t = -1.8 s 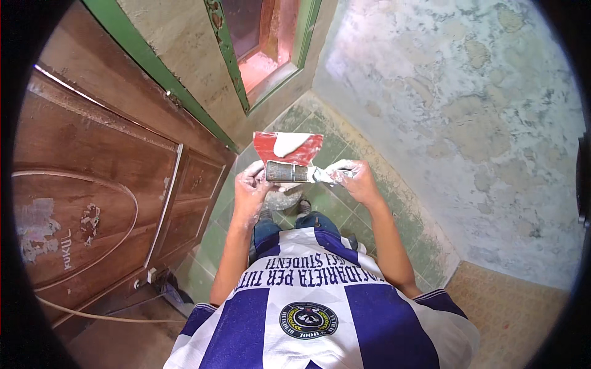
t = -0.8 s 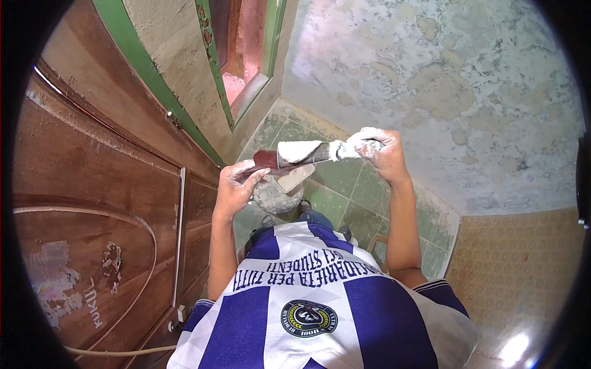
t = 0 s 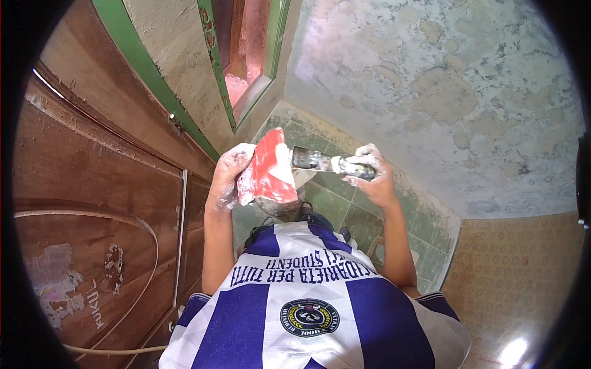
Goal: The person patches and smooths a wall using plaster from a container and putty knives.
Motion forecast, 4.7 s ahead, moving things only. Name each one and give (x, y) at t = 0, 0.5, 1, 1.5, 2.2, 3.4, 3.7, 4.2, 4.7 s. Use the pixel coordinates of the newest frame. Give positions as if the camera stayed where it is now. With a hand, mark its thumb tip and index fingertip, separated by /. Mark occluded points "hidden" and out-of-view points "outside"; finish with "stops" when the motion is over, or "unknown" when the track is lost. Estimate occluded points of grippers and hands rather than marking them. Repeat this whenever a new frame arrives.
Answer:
red plastic scraper: (268, 171) (275, 163) (310, 176) (358, 195) (378, 191) (393, 176) (388, 186) (371, 182) (359, 164)
metal putty knife: (331, 163) (334, 169) (343, 185) (396, 176) (420, 175) (400, 183) (407, 172) stops
left hand: (251, 154)/(259, 150) (251, 154)/(255, 149) (299, 174)/(301, 167) (345, 174)/(345, 173) (373, 171)/(376, 169) (387, 175)/(386, 169) (381, 179)/(389, 172) (362, 151)/(365, 154) (354, 141)/(357, 143)
right hand: (348, 181)/(350, 161) (359, 180)/(353, 172) (366, 184)/(361, 177) (407, 193)/(407, 176) (424, 191)/(433, 181) (420, 184)/(413, 173) (427, 174)/(422, 161) (419, 183)/(420, 169) (415, 181)/(421, 171)

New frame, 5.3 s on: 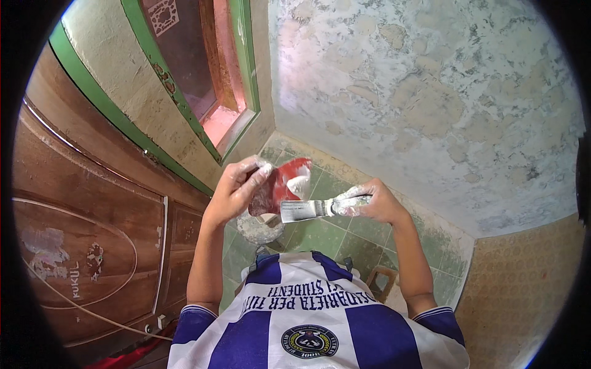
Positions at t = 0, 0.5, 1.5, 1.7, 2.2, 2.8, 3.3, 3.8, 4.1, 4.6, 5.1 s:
red plastic scraper: (281, 184) (283, 198) (277, 180) (279, 188) (278, 205) (253, 186) (269, 185) (276, 212) (273, 212) (255, 178) (265, 192)
metal putty knife: (323, 208) (329, 168) (315, 211) (315, 207) (322, 177) (337, 188) (317, 211) (327, 182) (303, 197) (330, 188) (312, 201)
left hand: (266, 170)/(269, 174) (267, 172)/(272, 177) (259, 162)/(264, 164) (265, 174)/(265, 178) (263, 174)/(267, 175) (241, 163)/(250, 162) (249, 165)/(254, 166) (264, 183)/(266, 187) (260, 177)/(266, 177) (232, 156)/(240, 155) (250, 183)/(251, 183)
right hand: (345, 213)/(341, 199) (350, 189)/(347, 171) (339, 211)/(335, 202) (337, 205)/(334, 199) (345, 191)/(342, 175) (353, 206)/(354, 192) (342, 213)/(337, 203) (350, 195)/(345, 178) (331, 213)/(325, 197) (351, 206)/(350, 194) (335, 202)/(332, 192)

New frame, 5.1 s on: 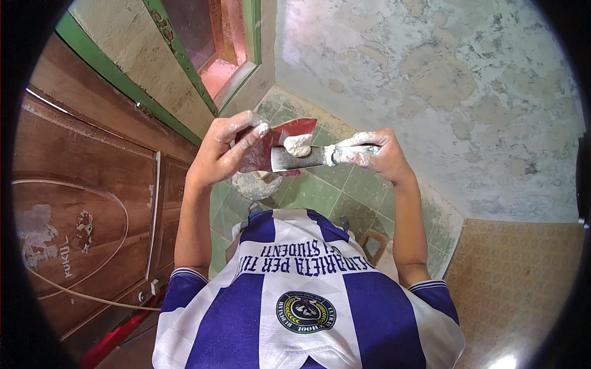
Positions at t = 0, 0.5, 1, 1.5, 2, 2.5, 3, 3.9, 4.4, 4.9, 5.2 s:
red plastic scraper: (275, 141) (280, 161) (247, 139) (271, 142) (270, 165) (252, 152) (252, 135) (260, 176) (265, 174) (242, 161) (240, 151)
metal putty knife: (323, 155) (326, 143) (339, 139) (312, 167) (318, 143) (321, 149) (315, 164) (326, 141) (295, 158) (318, 153) (330, 142)
left hand: (259, 130)/(259, 131) (263, 128)/(267, 132) (231, 113)/(241, 111) (250, 128)/(254, 129) (253, 134)/(258, 137) (240, 123)/(250, 121) (229, 114)/(237, 116) (241, 148)/(246, 149) (252, 140)/(258, 139) (229, 128)/(240, 126) (222, 122)/(232, 120)
right hand: (349, 158)/(345, 147) (350, 162)/(346, 140) (355, 161)/(358, 144) (341, 169)/(333, 157) (349, 157)/(344, 136) (340, 170)/(341, 153) (348, 169)/(341, 156) (359, 155)/(351, 135) (324, 176)/(320, 155) (340, 172)/(338, 155) (344, 163)/(348, 144)

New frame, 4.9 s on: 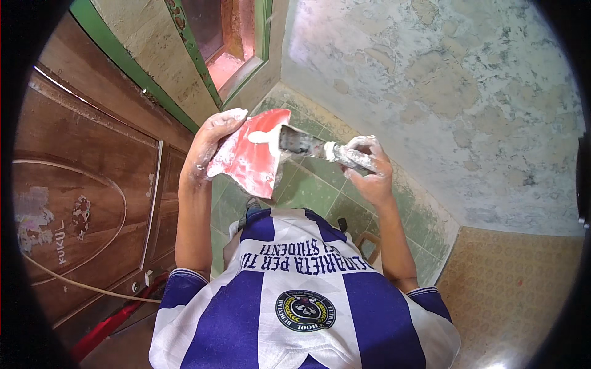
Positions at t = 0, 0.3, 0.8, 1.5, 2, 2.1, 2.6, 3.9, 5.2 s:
red plastic scraper: (251, 152) (250, 143) (247, 132) (278, 166) (249, 138) (250, 136) (272, 138) (275, 163) (272, 145)
metal putty knife: (326, 150) (339, 140) (350, 141) (308, 155) (329, 143) (332, 141) (316, 164) (302, 154) (316, 157)
left hand: (241, 118)/(251, 117) (234, 112)/(243, 111) (225, 105)/(234, 102) (262, 125)/(271, 126) (230, 111)/(239, 109) (229, 109)/(238, 108) (251, 123)/(254, 125) (259, 116)/(266, 131) (253, 142)/(258, 134)
right hand: (346, 170)/(345, 153) (351, 162)/(356, 142) (351, 163)/(356, 145) (329, 159)/(320, 158) (345, 151)/(338, 150) (348, 150)/(341, 150) (339, 161)/(335, 156) (328, 170)/(331, 153) (343, 151)/(339, 145)

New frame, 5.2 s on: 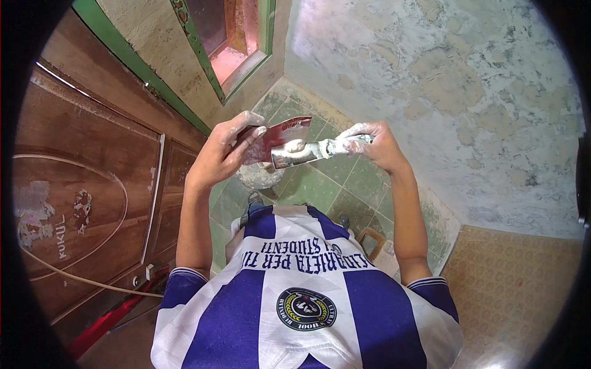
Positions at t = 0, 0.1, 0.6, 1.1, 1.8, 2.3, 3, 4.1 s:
red plastic scraper: (275, 137) (275, 138) (268, 144) (237, 132) (208, 120) (210, 142) (282, 115) (443, 168)
metal putty knife: (319, 150) (320, 147) (330, 120) (298, 132) (259, 150) (260, 111) (360, 160) (453, 224)
left hand: (255, 135)/(261, 126) (250, 141)/(261, 127) (252, 130)/(258, 122) (224, 107)/(234, 106) (191, 109)/(197, 109) (198, 121)/(203, 119) (264, 95)/(271, 96) (438, 161)/(438, 161)
right hand: (346, 145)/(342, 139) (347, 141)/(343, 134) (354, 131)/(354, 120) (320, 154)/(326, 140) (286, 147)/(284, 140) (285, 118)/(288, 106) (362, 184)/(372, 178) (449, 237)/(448, 232)

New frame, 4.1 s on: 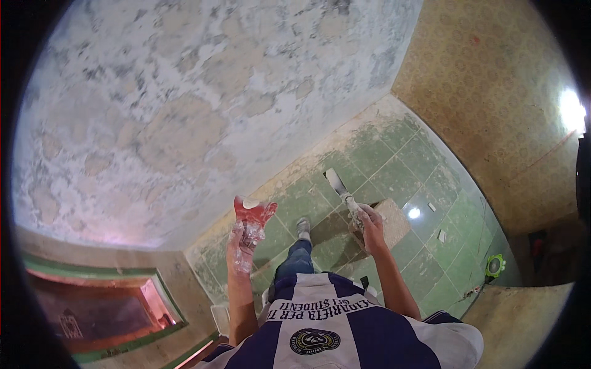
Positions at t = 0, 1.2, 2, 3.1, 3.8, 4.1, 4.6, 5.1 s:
red plastic scraper: (253, 214) (350, 42) (353, 24) (351, 12) (345, 8) (343, 6) (344, 3) (355, 6)
metal putty knife: (344, 196) (411, 79) (384, 48) (376, 42) stops
left hand: (239, 227)/(242, 221) (346, 43)/(343, 44) (352, 24)/(348, 23) (350, 9)/(348, 10) (343, 1)/(340, 4) outside/(337, 1) outside (357, 4)/(356, 6)
right hand: (357, 212)/(353, 206) (415, 88)/(414, 87) (394, 50)/(391, 49) (387, 42)/(380, 43) stops

